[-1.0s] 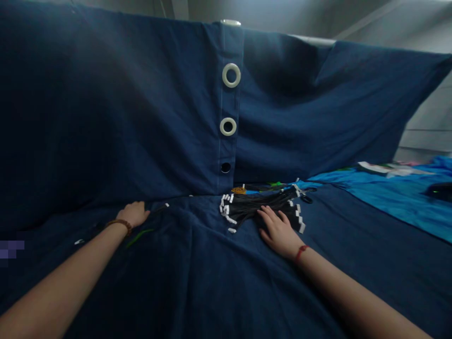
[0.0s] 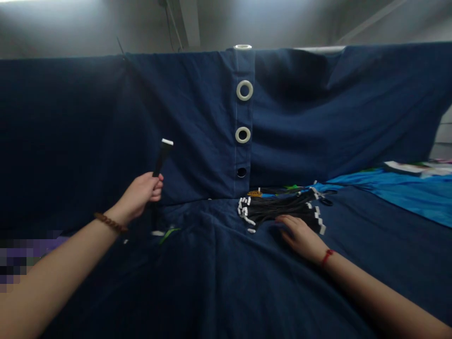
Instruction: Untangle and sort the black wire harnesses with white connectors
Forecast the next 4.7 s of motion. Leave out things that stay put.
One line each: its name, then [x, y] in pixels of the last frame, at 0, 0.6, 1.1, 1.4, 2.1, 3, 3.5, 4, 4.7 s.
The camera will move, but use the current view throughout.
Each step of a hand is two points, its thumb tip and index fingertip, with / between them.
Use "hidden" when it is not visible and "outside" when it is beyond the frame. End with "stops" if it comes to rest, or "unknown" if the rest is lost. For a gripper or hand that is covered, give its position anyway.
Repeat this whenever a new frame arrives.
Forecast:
black wire harness with white connectors: [155, 188] [228, 292] [213, 294] [213, 296] [212, 269] [230, 258] [219, 258] [221, 278] [226, 255]
left hand: [167, 181]/[171, 184] [230, 276]/[231, 305] [207, 242]/[210, 242] [214, 249]/[216, 251] [196, 237]/[198, 236] [238, 310]/[247, 309] [219, 300]/[232, 301] unknown
right hand: [276, 228]/[272, 221] [230, 269]/[223, 269] [222, 283]/[218, 284] [223, 275]/[218, 279] [231, 272]/[223, 277] [231, 249]/[227, 248] [247, 263]/[248, 275] [239, 283]/[232, 277] [254, 242]/[250, 250]

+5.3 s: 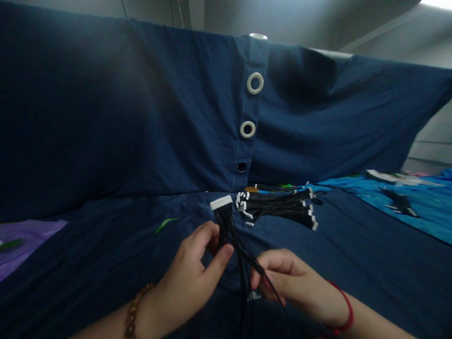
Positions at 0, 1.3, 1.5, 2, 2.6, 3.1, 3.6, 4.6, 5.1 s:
black wire harness with white connectors: [240, 259] [240, 255] [234, 257] [228, 252] [222, 241] [235, 242] [226, 232] [202, 244] [246, 246]
left hand: [229, 248]/[225, 248] [234, 270]/[243, 255] [236, 273]/[254, 264] [234, 256]/[243, 246] [226, 255]/[226, 273] [222, 242]/[223, 255] [221, 241]/[222, 232] [188, 207]/[189, 225] [221, 265]/[223, 279]
right hand: [262, 271]/[251, 285] [251, 282]/[240, 292] [242, 280]/[236, 291] [223, 259]/[217, 251] [235, 263]/[231, 237] [235, 248]/[226, 255] unknown

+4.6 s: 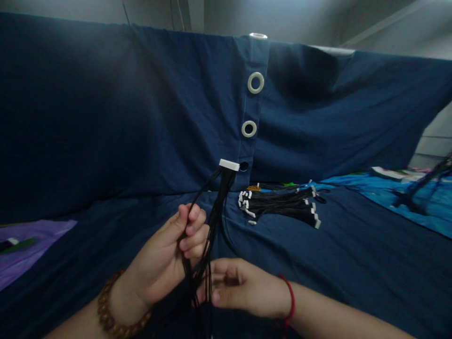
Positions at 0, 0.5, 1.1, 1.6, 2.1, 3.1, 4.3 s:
black wire harness with white connectors: [206, 240] [249, 243] [228, 211] [243, 247] [234, 257] [244, 261] [239, 261]
left hand: [193, 205]/[194, 222] [225, 261]/[227, 274] [201, 216]/[204, 222] [233, 253]/[237, 258] [224, 237]/[230, 253] [227, 237]/[227, 241] [244, 257]/[257, 242]
right hand: [210, 302]/[201, 291] [249, 219]/[243, 226] [273, 216]/[271, 227] [255, 217]/[255, 230] [246, 240]/[244, 246] [239, 243]/[254, 258] [241, 262]/[228, 248]

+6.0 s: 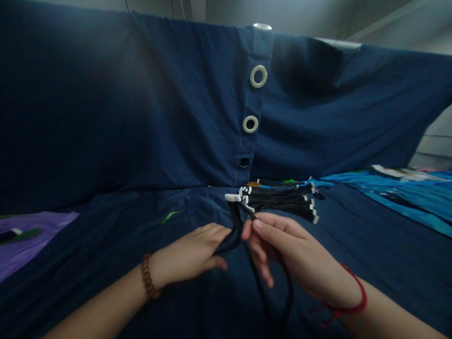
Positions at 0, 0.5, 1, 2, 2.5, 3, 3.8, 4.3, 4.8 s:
black wire harness with white connectors: [253, 254] [258, 252] [254, 252] [234, 241] [251, 230] [228, 261] [228, 257] [231, 253] [240, 258]
right hand: [251, 220]/[244, 239] [262, 204]/[255, 219] [267, 211]/[262, 234] unknown

